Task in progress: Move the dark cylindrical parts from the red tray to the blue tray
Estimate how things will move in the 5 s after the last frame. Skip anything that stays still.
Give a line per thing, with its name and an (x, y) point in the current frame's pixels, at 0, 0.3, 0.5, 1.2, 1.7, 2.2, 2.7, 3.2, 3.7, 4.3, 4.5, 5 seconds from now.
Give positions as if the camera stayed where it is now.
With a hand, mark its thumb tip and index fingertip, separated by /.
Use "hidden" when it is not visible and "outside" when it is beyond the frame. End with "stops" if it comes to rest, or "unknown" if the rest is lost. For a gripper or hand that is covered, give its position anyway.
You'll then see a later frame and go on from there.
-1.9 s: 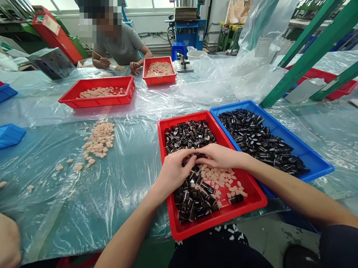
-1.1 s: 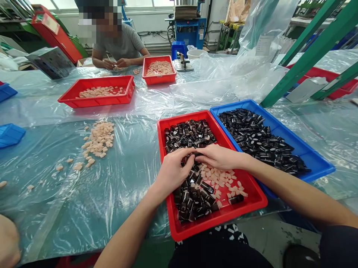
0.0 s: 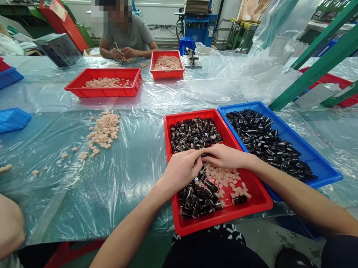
left hand: (199, 158)/(209, 150) (199, 159)/(209, 151) (197, 157)/(207, 151) (197, 157)/(205, 151) (196, 156)/(205, 152) (194, 150)/(202, 147) (198, 151)/(203, 149) (198, 152)/(202, 150) (194, 153)/(201, 152) (195, 152)/(203, 151) (194, 152)/(203, 148) (192, 155)/(203, 149)
right hand: (202, 159)/(196, 158) (203, 160)/(197, 159) (202, 158)/(194, 157) (204, 156)/(204, 160) (205, 158)/(205, 161) (209, 150)/(212, 155) (212, 148)/(214, 154) (213, 148)/(214, 153) (214, 147)/(213, 155) (209, 150)/(211, 156) stops

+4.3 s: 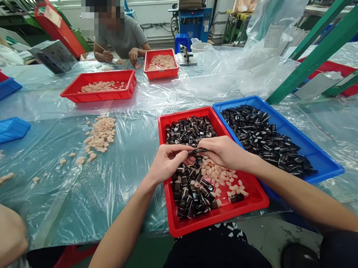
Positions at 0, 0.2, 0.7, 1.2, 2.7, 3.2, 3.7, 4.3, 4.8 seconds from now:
dark cylindrical part: (196, 151) (196, 151) (195, 152) (196, 154) (200, 150) (201, 145) (222, 130) (250, 120) hidden
left hand: (188, 153)/(196, 151) (186, 153)/(196, 149) (185, 156)/(196, 150) (185, 158)/(198, 152) (195, 155)/(203, 146) (193, 151)/(196, 142) (186, 157)/(187, 146) (187, 157)/(189, 152) (189, 156)/(191, 156)
right hand: (201, 151)/(204, 156) (201, 150)/(205, 155) (200, 152)/(206, 157) (199, 156)/(207, 160) (197, 155)/(193, 155) (204, 149)/(207, 153) (223, 132)/(225, 134) (240, 123)/(247, 127) (214, 136)/(213, 133)

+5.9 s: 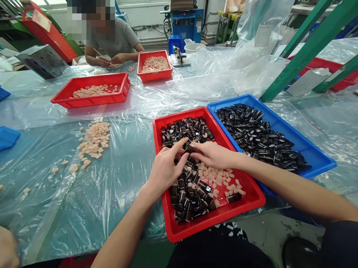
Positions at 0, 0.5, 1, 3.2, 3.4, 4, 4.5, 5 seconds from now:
dark cylindrical part: (190, 148) (191, 151) (192, 154) (182, 140) (183, 144) (185, 148) (192, 143) (191, 139)
left hand: (186, 154)/(189, 139) (186, 156)/(190, 142) (189, 156)/(190, 148) unknown
right hand: (191, 155)/(193, 156) (191, 156)/(187, 152) (191, 161)/(188, 158) (184, 144)/(181, 138) (188, 149)/(181, 142) (191, 148)/(183, 145) (198, 146)/(192, 143) (197, 142)/(192, 141)

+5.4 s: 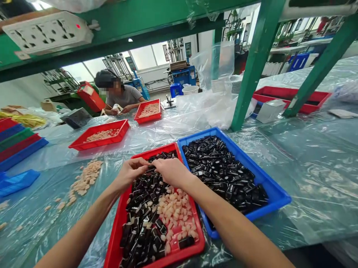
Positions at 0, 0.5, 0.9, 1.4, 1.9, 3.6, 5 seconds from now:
dark cylindrical part: (151, 166) (154, 165) (211, 155) hidden hidden hidden hidden
left hand: (150, 167)/(150, 167) (148, 164)/(152, 164) (161, 186)/(171, 177) (165, 180)/(165, 175) (158, 173)/(157, 172) (147, 169)/(154, 166) (150, 182)/(157, 181)
right hand: (160, 170)/(155, 167) (158, 167)/(153, 165) (208, 156)/(202, 145) (166, 163)/(164, 163) (157, 177)/(157, 173) (154, 171)/(152, 174) (167, 169)/(166, 173)

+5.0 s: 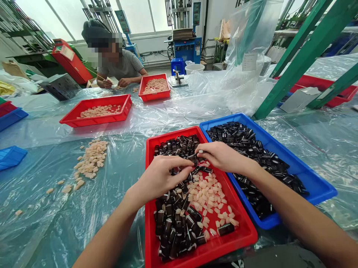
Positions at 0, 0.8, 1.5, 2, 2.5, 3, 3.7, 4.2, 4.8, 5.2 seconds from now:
dark cylindrical part: (194, 156) (192, 163) (227, 137) hidden hidden hidden hidden hidden hidden hidden
dark cylindrical part: hidden hidden hidden (193, 176) (190, 164) (187, 155) (188, 157) (189, 158) hidden hidden
left hand: (191, 169)/(196, 167) (190, 163)/(191, 167) (194, 164)/(198, 166) (191, 178)/(196, 176) (185, 165)/(191, 164) (183, 157)/(188, 153) (183, 159)/(189, 158) (184, 159)/(189, 158) (192, 172)/(203, 172) (182, 159)/(191, 157)
right hand: (200, 154)/(198, 159) (191, 167)/(193, 168) (224, 136)/(226, 141) (211, 142)/(207, 139) (198, 171)/(197, 171) (191, 159)/(182, 156) (192, 158)/(187, 159) (195, 155)/(188, 156) (215, 137)/(208, 129) (204, 178)/(205, 173)

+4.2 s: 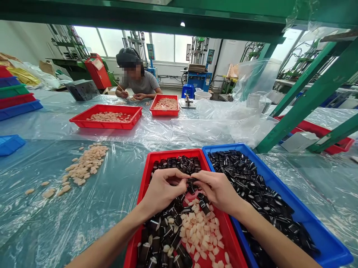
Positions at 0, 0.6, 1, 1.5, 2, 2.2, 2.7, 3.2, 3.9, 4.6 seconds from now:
dark cylindrical part: (204, 207) (204, 207) (201, 202) (192, 180) (190, 184) (190, 188) (212, 174) hidden hidden hidden
dark cylindrical part: hidden hidden hidden (196, 201) (196, 201) (196, 201) (200, 199) (202, 198) (197, 182) (211, 176)
left hand: (186, 183)/(190, 182) (193, 199)/(204, 202) (184, 182)/(193, 182) (186, 181)/(195, 177) (184, 187)/(191, 184) (185, 189)/(192, 186) (198, 220)/(210, 216) (178, 184)/(188, 184) (184, 186)/(193, 185) (193, 187)/(200, 188)
right hand: (197, 180)/(189, 180) (219, 164)/(213, 155) (202, 208)/(204, 203) (194, 178)/(196, 180) (195, 184)/(195, 185) (197, 188)/(196, 188) (214, 174)/(215, 174) (200, 202)/(199, 203) (195, 184)/(197, 184) (215, 177)/(214, 174)

